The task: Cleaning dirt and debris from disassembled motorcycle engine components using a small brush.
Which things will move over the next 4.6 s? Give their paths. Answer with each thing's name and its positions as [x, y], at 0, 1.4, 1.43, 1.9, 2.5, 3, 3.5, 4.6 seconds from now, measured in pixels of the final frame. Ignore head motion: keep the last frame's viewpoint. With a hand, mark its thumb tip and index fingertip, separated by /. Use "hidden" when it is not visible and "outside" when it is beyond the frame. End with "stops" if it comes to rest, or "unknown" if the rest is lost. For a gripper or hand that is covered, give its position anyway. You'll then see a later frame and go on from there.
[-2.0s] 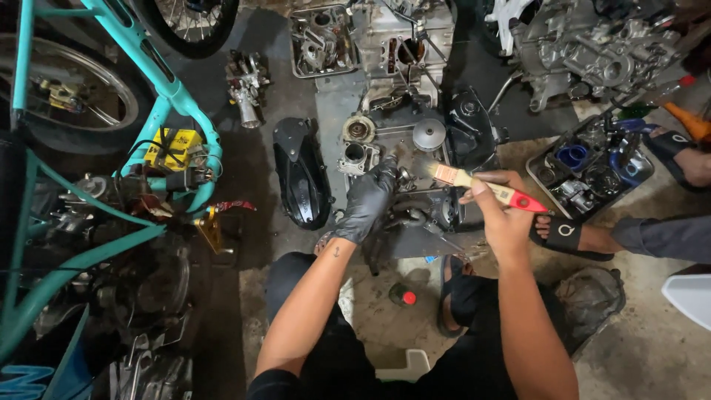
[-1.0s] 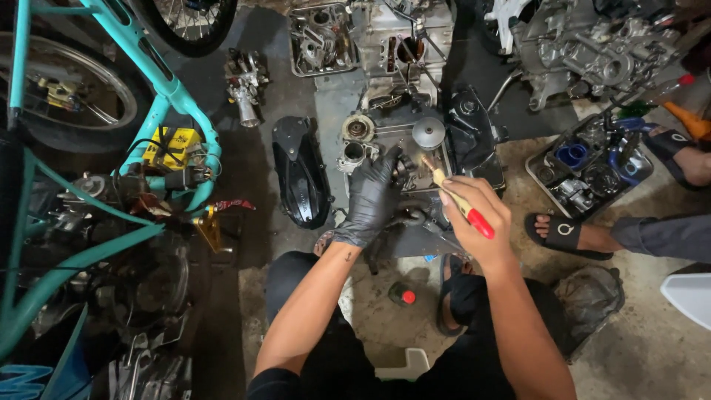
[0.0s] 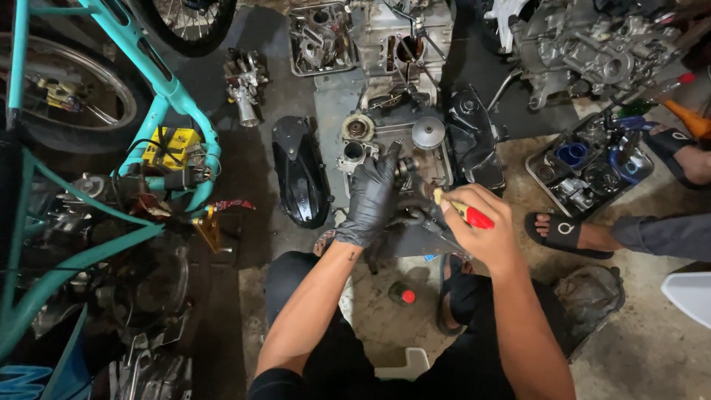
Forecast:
left hand: [400, 178]/[400, 139] [404, 175]/[402, 142] [403, 175]/[401, 141] [413, 190]/[408, 149] [396, 182]/[401, 138] [417, 194]/[414, 151] [405, 180]/[406, 140] [391, 171]/[394, 147]
right hand: [446, 199]/[442, 200] [438, 199]/[437, 198] [439, 200]/[439, 199] [449, 189]/[446, 187] [441, 198]/[442, 197] [450, 189]/[447, 186] [438, 192]/[437, 185] [438, 196]/[439, 195]

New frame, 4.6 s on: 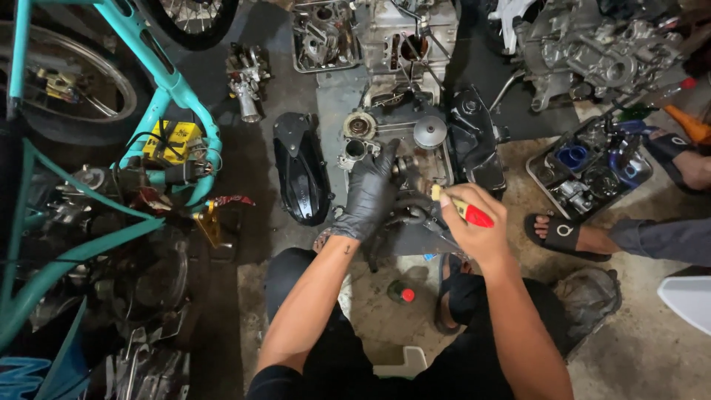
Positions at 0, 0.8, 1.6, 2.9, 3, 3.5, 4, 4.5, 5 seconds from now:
small paintbrush with red-tipped wooden handle: [452, 202] [454, 197] [456, 203] [511, 190] [513, 191] [507, 193] [498, 196] [493, 197] [489, 200]
steel camshaft with bearing: [401, 168] [393, 171] [394, 164] [407, 212] [411, 221] [405, 245] [401, 238] stops
left hand: [395, 169]/[399, 145] [389, 144]/[389, 156] [386, 152]/[389, 158] [407, 214]/[402, 207] [405, 227]/[403, 215] [412, 251]/[411, 246] [411, 250]/[406, 236] [423, 238]/[416, 230] [375, 182]/[373, 173]
right hand: [442, 195]/[444, 194] [444, 193]/[445, 187] [444, 196]/[443, 194] [502, 185]/[505, 183] [503, 186]/[506, 184] [501, 188]/[502, 186] [489, 191]/[492, 189] [485, 194]/[487, 191] [482, 197]/[485, 193]

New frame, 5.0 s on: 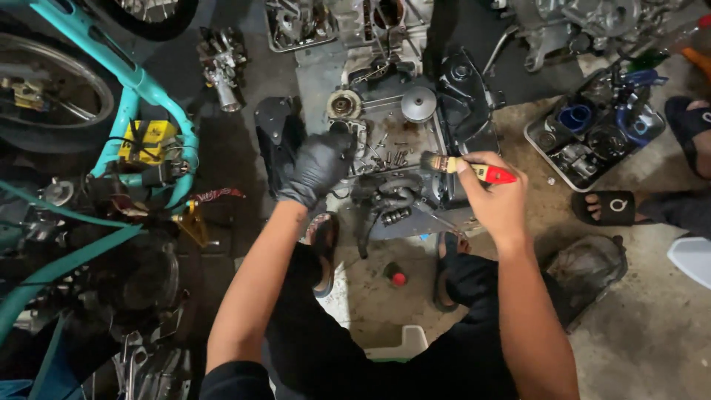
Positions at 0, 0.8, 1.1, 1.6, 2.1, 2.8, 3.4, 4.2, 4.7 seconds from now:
small paintbrush with red-tipped wooden handle: [468, 169] [463, 172] [466, 167] [484, 166] [499, 195] [501, 215] [496, 210] [498, 221] [504, 229]
left hand: [354, 157]/[351, 148] [333, 171]/[329, 175] [334, 164]/[329, 169] [357, 166]/[355, 165] [365, 170]/[367, 167] [372, 163]/[368, 170] [375, 178]/[377, 173] [390, 154]/[387, 154] [378, 156]/[370, 154]
right hand: [460, 166]/[463, 161] [454, 169]/[459, 165] [459, 168]/[466, 155] [471, 170]/[477, 160] [486, 196]/[488, 202] [494, 221]/[492, 219] [493, 218]/[499, 207] [500, 235]/[504, 215] [505, 243]/[512, 225]

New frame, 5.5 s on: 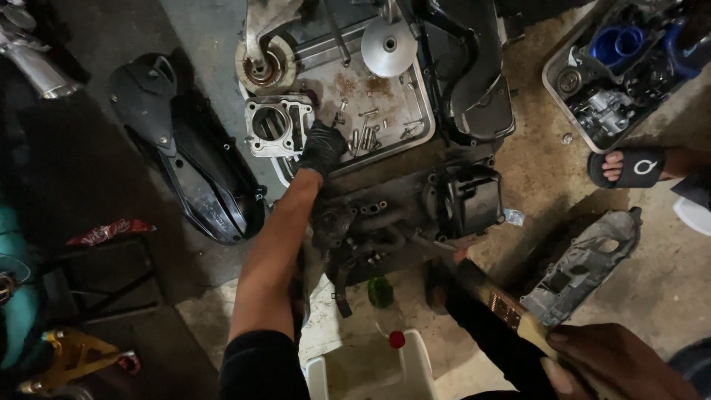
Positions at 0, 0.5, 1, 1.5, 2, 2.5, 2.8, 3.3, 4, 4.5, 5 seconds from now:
small paintbrush with red-tipped wooden handle: [550, 344] [546, 335] [503, 269] [523, 258] [516, 288] [481, 317] [473, 329] [466, 322] [491, 322] [476, 332] [490, 305]
small metal rocker arms: [337, 129] [349, 139] [319, 133] [350, 214] [347, 250] [329, 261] [325, 259] [322, 248] [332, 248] [353, 280] [335, 251]
left hand: [339, 135]/[344, 113] [342, 143]/[340, 140] [320, 145]/[322, 129] [329, 218]/[341, 188] [360, 278]/[339, 222] [354, 264]/[348, 234] [344, 265]/[340, 232] [339, 253]/[334, 221] [356, 262]/[338, 219] [354, 301]/[347, 239] [337, 247]/[327, 200]
right hand: [551, 367]/[561, 338] [537, 352]/[530, 324] [482, 277]/[487, 257] [506, 260]/[513, 240] [518, 287]/[513, 261] [486, 321]/[484, 293] [477, 334]/[474, 306] [465, 325]/[464, 302] [496, 331]/[491, 304] [483, 340]/[477, 312] [502, 317]/[493, 280]

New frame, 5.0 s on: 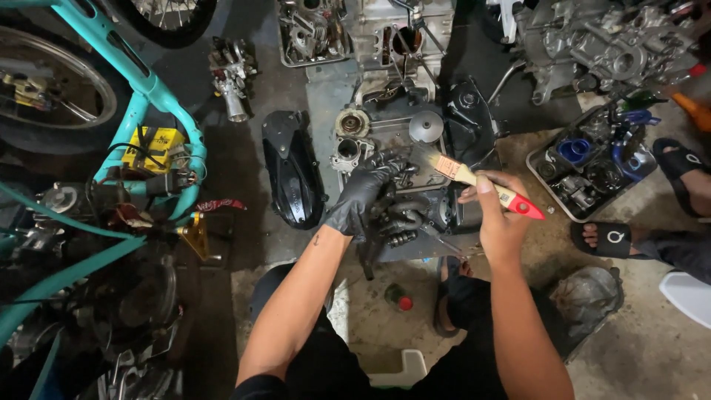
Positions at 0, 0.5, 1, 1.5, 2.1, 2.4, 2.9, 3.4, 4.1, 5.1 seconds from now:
small paintbrush with red-tipped wooden handle: [479, 182] [461, 191] [467, 188] [469, 187] [466, 193] [460, 194] [449, 199] [457, 196] [453, 194] [457, 189]
small metal rocker arms: [400, 168] [387, 160] [388, 164] [388, 167] [385, 162] [383, 161] stops
left hand: [404, 156]/[400, 143] [396, 155]/[392, 147] [395, 153]/[386, 150] [397, 159]/[390, 151] [390, 156]/[383, 152] [389, 154]/[384, 154] [384, 151]/[380, 151] [385, 152]/[382, 153] stops
right hand: [484, 180]/[481, 173] [461, 188]/[461, 182] [467, 184]/[467, 179] [468, 184]/[470, 179] [463, 188]/[464, 183] [453, 190]/[454, 186] [441, 192]/[442, 188] [450, 189]/[449, 185] [454, 192]/[451, 187] [456, 186]/[453, 181]

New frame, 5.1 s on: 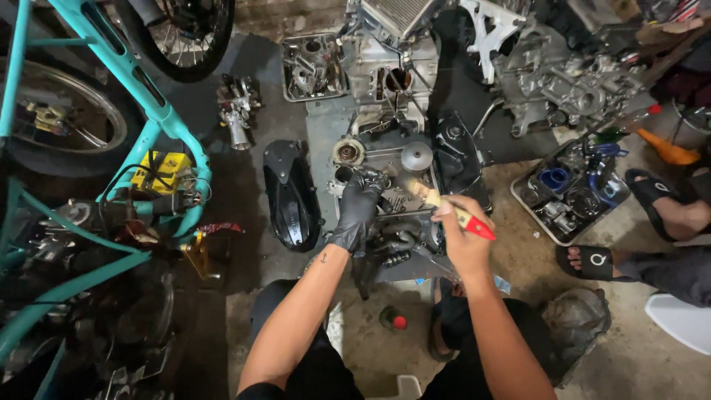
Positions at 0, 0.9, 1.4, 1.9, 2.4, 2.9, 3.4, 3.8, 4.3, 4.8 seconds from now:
small paintbrush with red-tipped wooden handle: [447, 208] [439, 209] [444, 211] [427, 219] [439, 213] [441, 207] [457, 205] [444, 222] [453, 209] [445, 214]
small metal rocker arms: [374, 181] [368, 182] [368, 180] [367, 181] [363, 179] [372, 180] [379, 184] [380, 187] [384, 186] [384, 193]
left hand: [382, 175]/[380, 175] [377, 176]/[376, 178] [376, 174]/[375, 176] [373, 175]/[372, 177] [371, 175]/[369, 178] [368, 170]/[367, 175] [371, 179]/[388, 192] [372, 179]/[388, 193] [370, 180]/[385, 195] [373, 185]/[386, 200]
right hand: [445, 205]/[443, 200] [432, 207]/[433, 201] [432, 208]/[432, 204] [418, 217]/[417, 211] [427, 210]/[428, 204] [439, 204]/[438, 198] [455, 204]/[454, 196] [438, 216]/[436, 213] [449, 209]/[444, 203] [444, 212]/[441, 206]

